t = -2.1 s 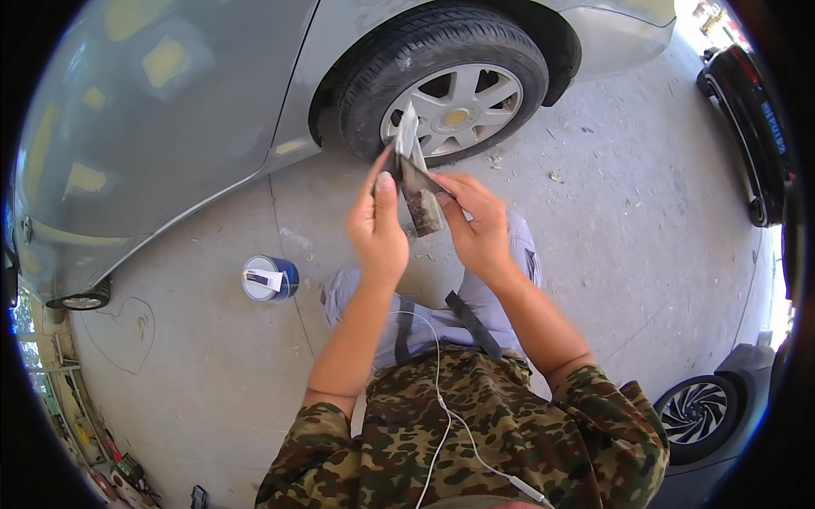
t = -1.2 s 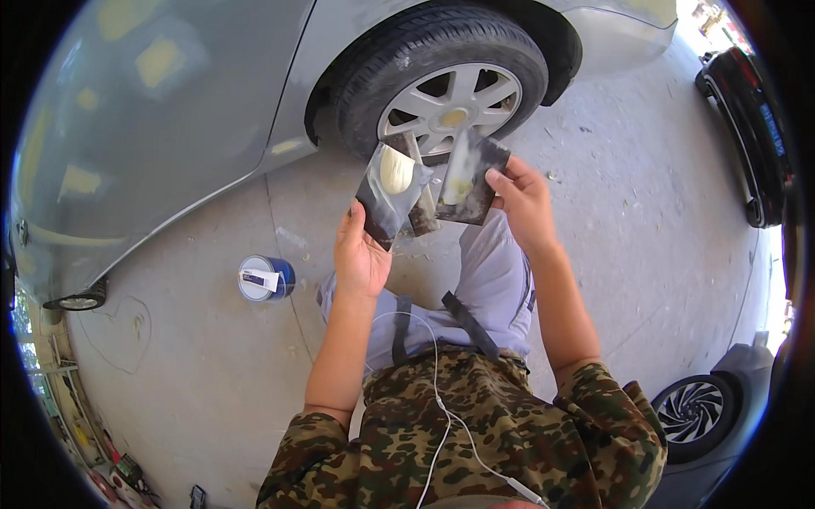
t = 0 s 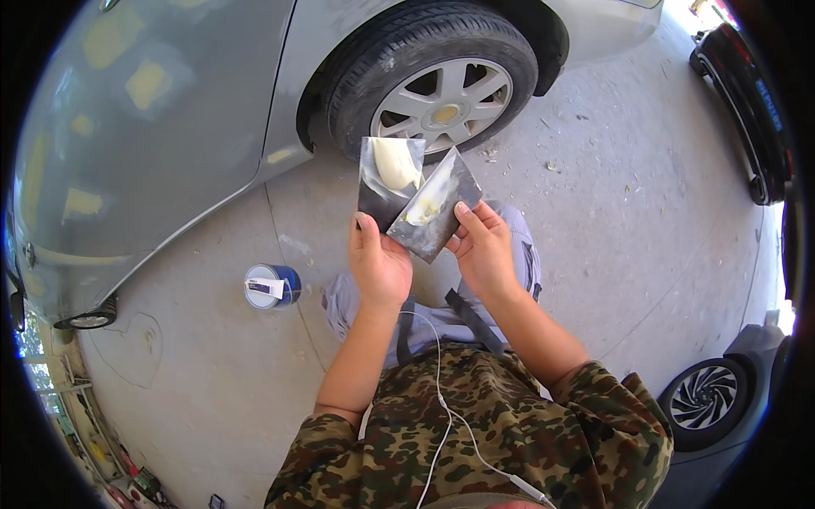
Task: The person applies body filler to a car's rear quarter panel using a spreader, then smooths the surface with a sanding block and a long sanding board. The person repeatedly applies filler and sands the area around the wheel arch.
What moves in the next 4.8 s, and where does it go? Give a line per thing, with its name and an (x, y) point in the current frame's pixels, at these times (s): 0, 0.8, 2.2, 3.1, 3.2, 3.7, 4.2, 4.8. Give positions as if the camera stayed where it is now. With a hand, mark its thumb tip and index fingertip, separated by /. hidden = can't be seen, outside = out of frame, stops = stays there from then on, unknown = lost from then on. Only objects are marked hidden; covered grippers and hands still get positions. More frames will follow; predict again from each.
narrow metal putty scraper: (388, 182) (407, 223) (396, 196) (395, 212) (393, 207) (395, 207) (384, 175) (388, 210)
wide metal filler spreader: (437, 207) (457, 180) (431, 180) (439, 157) (429, 183) (407, 165) (414, 195) (423, 160)
left hand: (356, 215)/(375, 187) (389, 248)/(385, 219) (371, 222)/(381, 205) (353, 221)/(376, 200) (349, 220)/(370, 202) (365, 221)/(377, 204) (368, 198)/(372, 178) (349, 225)/(368, 204)
right hand: (461, 204)/(451, 199) (489, 172)/(477, 165) (447, 197)/(433, 178) (453, 179)/(437, 167) (449, 199)/(433, 185) (438, 196)/(417, 174) (438, 214)/(422, 190) (444, 181)/(429, 171)

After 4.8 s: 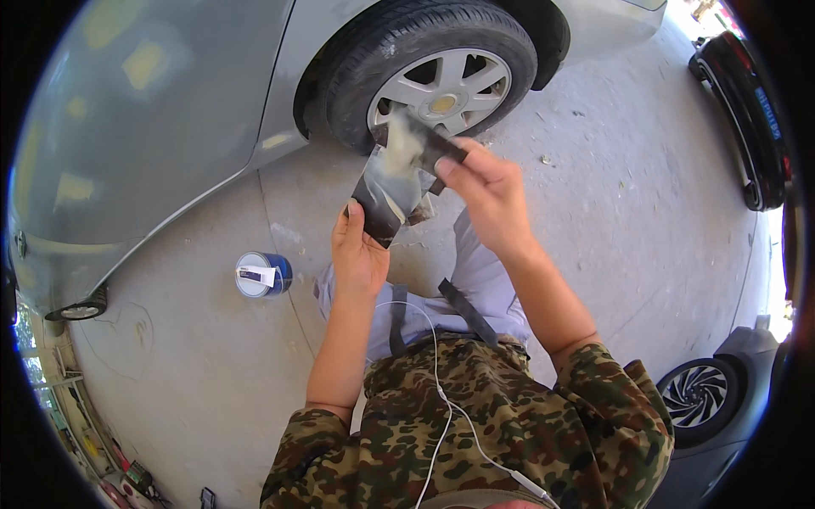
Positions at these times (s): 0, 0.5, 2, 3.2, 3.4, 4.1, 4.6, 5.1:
narrow metal putty scraper: (386, 195) (375, 183) (379, 180) (378, 189) (381, 187) (431, 148) (442, 109) (372, 80)
wide metal filler spreader: (424, 144) (404, 197) (416, 134) (433, 183) (458, 170) (523, 140) (467, 109) (462, 110)
left hand: (346, 209)/(365, 189) (345, 203)/(361, 187) (345, 192)/(364, 173) (338, 206)/(355, 186) (346, 202)/(362, 183) (399, 163)/(412, 148) (427, 124)/(431, 107) (328, 98)/(348, 81)
right hand: (444, 165)/(429, 155) (434, 195)/(412, 173) (442, 165)/(418, 142) (446, 183)/(436, 170) (472, 175)/(469, 174) (535, 147)/(528, 132) (487, 130)/(471, 106) (488, 110)/(478, 94)

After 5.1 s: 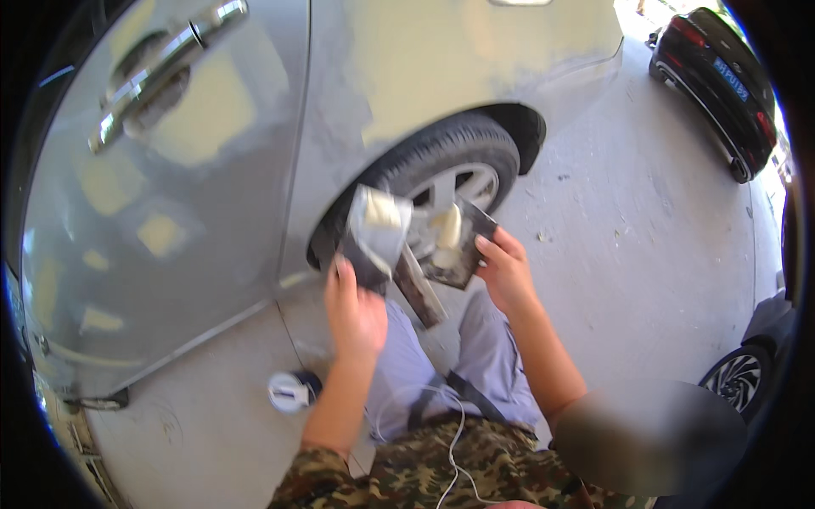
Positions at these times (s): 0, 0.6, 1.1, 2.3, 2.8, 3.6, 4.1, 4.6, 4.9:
narrow metal putty scraper: (374, 237) (376, 254) (376, 269) (381, 287) (378, 297) (388, 295) (398, 277) (404, 280) (406, 283)
wide metal filler spreader: (456, 242) outside outside (419, 5) (413, 123) (484, 58) outside (493, 8) outside
left hand: (339, 262)/(353, 238) (341, 278)/(354, 254) (341, 289)/(355, 267) (346, 304)/(360, 282) (345, 315)/(358, 296) (354, 313)/(368, 290) (362, 302)/(376, 277) (367, 298)/(381, 275) (369, 300)/(384, 277)
right hand: (479, 239)/(468, 223) (400, 27)/(372, 3) (414, 6)/outside (420, 37)/(397, 17) (404, 158)/(389, 148) (480, 93)/(463, 71) (466, 38)/(439, 12) (494, 46)/(471, 15) (508, 21)/outside

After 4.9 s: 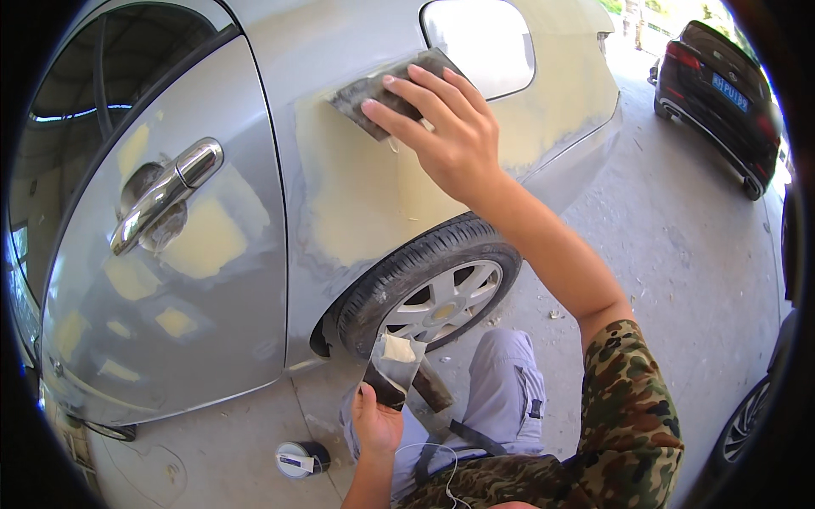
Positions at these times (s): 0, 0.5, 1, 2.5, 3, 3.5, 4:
narrow metal putty scraper: (392, 369) (397, 372) (402, 376) (392, 392) (414, 353) (429, 344) (364, 363)
wide metal filler spreader: (397, 92) (404, 90) (427, 152) (399, 256) (470, 267) (465, 325) hidden
left hand: (359, 386)/(373, 366) (365, 388)/(379, 371) (371, 393)/(383, 374) (363, 411)/(373, 391) (377, 376)/(389, 349) (392, 362)/(403, 339) (345, 380)/(364, 363)
right hand: (405, 126)/(373, 110) (407, 123)/(378, 105) (435, 182)/(408, 164) (395, 281)/(382, 279) (484, 283)/(477, 263) (481, 329)/(460, 318) (392, 330)/(382, 317)

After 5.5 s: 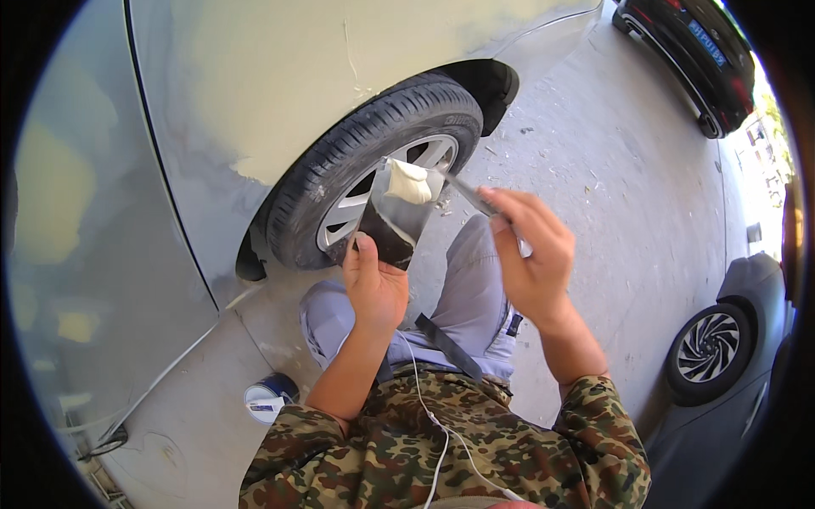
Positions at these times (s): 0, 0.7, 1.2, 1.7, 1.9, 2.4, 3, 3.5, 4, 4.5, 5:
narrow metal putty scraper: (399, 213) (320, 223) (319, 245) (330, 253) (337, 254) (350, 261) (362, 264) (371, 271) (375, 277) (366, 308) (377, 305)
wide metal filler spreader: (469, 195) (423, 14) (477, 6) outside outside outside outside outside outside (484, 40) (515, 108)
left hand: (355, 242)/(374, 214) (283, 275)/(294, 236) (284, 288)/(293, 250) (293, 295)/(303, 260) (300, 298)/(308, 264) (309, 301)/(320, 265) (320, 302)/(333, 269) (328, 309)/(342, 272) (333, 316)/(347, 278) (328, 346)/(337, 306) (337, 345)/(349, 313)
right hand: (500, 223)/(485, 193) (495, 73)/(470, 27) (485, 36)/(468, 2) (473, 1)/outside (462, 24)/outside (486, 28)/outside (505, 8)/outside (497, 6)/outside (515, 24)/outside (470, 83)/(454, 56) (502, 147)/(496, 127)

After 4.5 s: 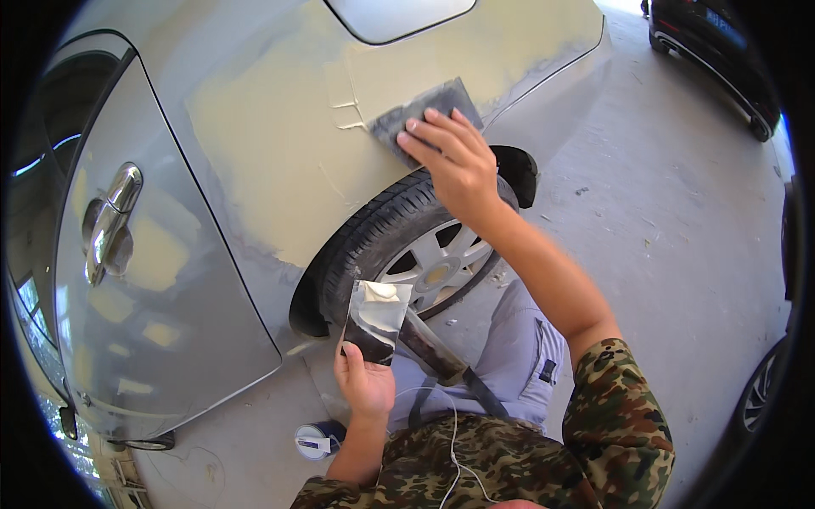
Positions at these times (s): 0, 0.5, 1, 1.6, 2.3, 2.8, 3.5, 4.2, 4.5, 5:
narrow metal putty scraper: (376, 322) (387, 322) (392, 333) (394, 335) (398, 340) (397, 347) (410, 348) (438, 292) (429, 288) (402, 274)
wide metal filler spreader: (425, 120) (458, 162) (470, 92) (475, 112) (471, 104) (446, 83) (461, 197) (465, 259) (493, 247) (438, 283)
left hand: (343, 344)/(355, 319) (353, 348)/(365, 326) (359, 361)/(370, 334) (361, 361)/(372, 338) (366, 367)/(378, 343) (366, 374)/(376, 349) (377, 372)/(389, 348) (401, 315)/(414, 293) (402, 315)/(411, 290) (383, 311)/(379, 279)
right hand: (426, 152)/(405, 138) (458, 193)/(443, 179) (464, 124)/(441, 107) (473, 137)/(448, 120) (472, 132)/(443, 113) (445, 117)/(413, 92) (461, 223)/(444, 216) (487, 279)/(469, 256) (509, 267)/(491, 248) (471, 291)/(449, 280)

